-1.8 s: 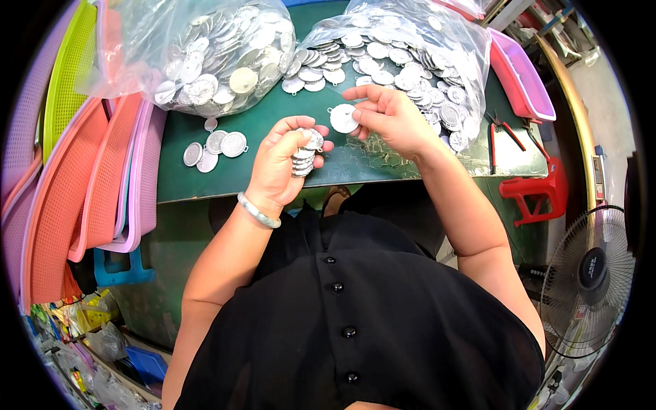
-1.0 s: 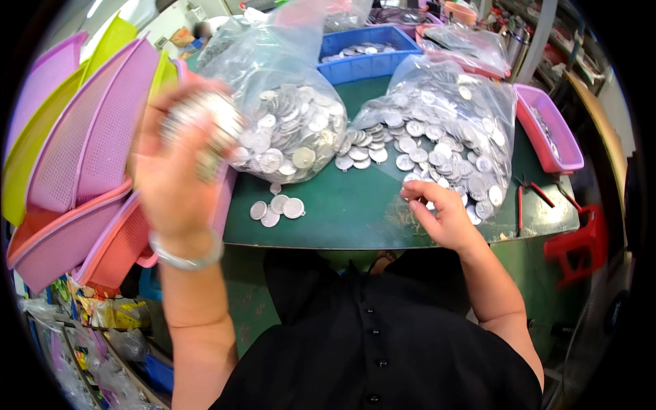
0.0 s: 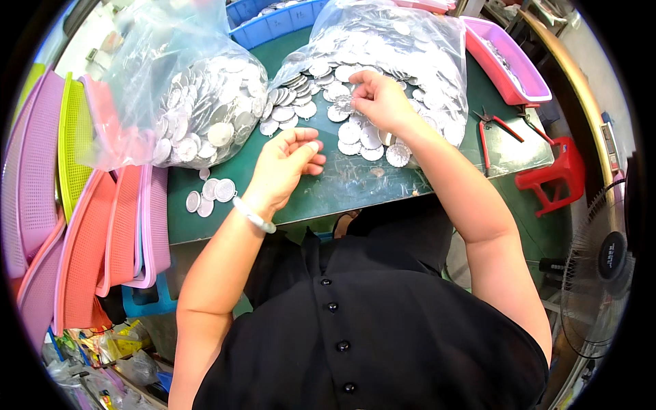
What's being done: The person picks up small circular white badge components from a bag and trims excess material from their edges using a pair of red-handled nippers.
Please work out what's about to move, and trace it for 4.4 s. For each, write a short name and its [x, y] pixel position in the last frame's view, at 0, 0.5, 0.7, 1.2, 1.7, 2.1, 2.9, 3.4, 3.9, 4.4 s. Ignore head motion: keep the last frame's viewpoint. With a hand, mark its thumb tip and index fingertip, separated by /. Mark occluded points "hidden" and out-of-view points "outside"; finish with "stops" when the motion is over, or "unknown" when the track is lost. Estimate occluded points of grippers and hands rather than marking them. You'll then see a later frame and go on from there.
stack of white round badges: hidden [329, 141] [328, 146] [327, 152] [330, 147] [323, 154] [321, 159] [321, 155] [321, 159] [322, 162]
white round badge: hidden hidden hidden hidden [378, 133] [347, 136] hidden hidden hidden hidden
white round badge: hidden hidden hidden hidden hidden hidden hidden [368, 136] [357, 131] [343, 142]
left hand: [315, 144]/[317, 135] [330, 126]/[332, 129] [334, 128]/[337, 128] [339, 135]/[337, 136] [331, 139]/[338, 128] [334, 139]/[333, 136] [329, 134]/[338, 132] [327, 133]/[336, 126] [329, 129]/[342, 130] [335, 143]/[339, 128]
right hand: [353, 103]/[351, 82] [378, 144]/[366, 114] [377, 134]/[371, 111] [389, 141]/[382, 113] [388, 128]/[381, 111] [358, 133]/[353, 116] [378, 116]/[375, 99] [377, 131]/[370, 103] [370, 127]/[361, 108] [377, 134]/[368, 107]

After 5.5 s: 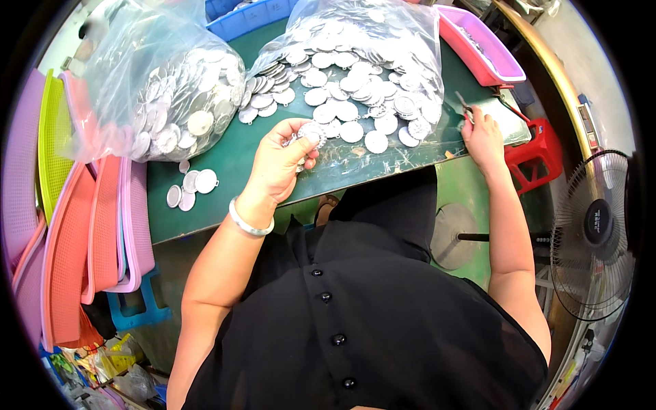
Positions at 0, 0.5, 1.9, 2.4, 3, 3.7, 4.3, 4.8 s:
stack of white round badges: [305, 143] [314, 163] [304, 165] [304, 163] [302, 154] [301, 157] [307, 173] [309, 178]
red-handled nippers: [467, 112] [407, 159] [352, 170] [471, 109] [463, 100] [467, 110] stops
white round badge: [312, 135] [324, 160] [309, 162] [309, 155] [307, 145] [305, 145] hidden hidden
left hand: [316, 138]/[313, 127] [327, 160]/[328, 149] [314, 159]/[314, 150] [312, 156]/[310, 144] [311, 147]/[308, 133] [306, 149]/[305, 133] [306, 149]/[309, 147] [311, 150]/[317, 147]
right hand: [467, 122]/[476, 106] [410, 173]/[394, 143] [367, 178]/[355, 154] [463, 118]/[477, 99] [454, 104]/[471, 88] [453, 105]/[457, 90] [388, 153]/[393, 126] [379, 150]/[384, 147]

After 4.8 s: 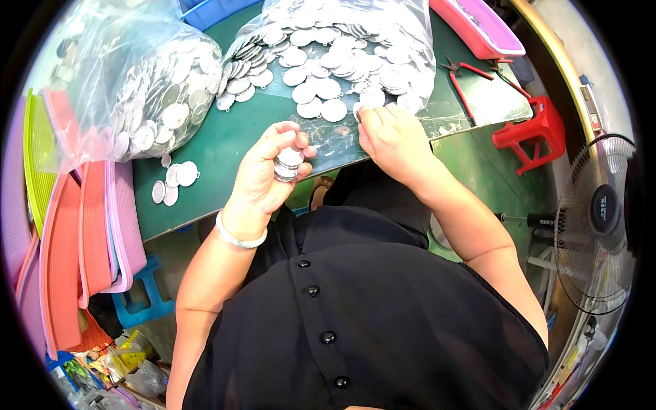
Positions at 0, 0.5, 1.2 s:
stack of white round badges: [288, 163] [294, 163] [303, 155]
white round badge: [359, 112] [355, 106] [305, 142]
left hand: [287, 133]/[295, 129] [294, 130]/[307, 130] [306, 137]/[303, 134]
right hand: [364, 128]/[369, 125] [358, 120]/[365, 111] [338, 121]/[336, 95]

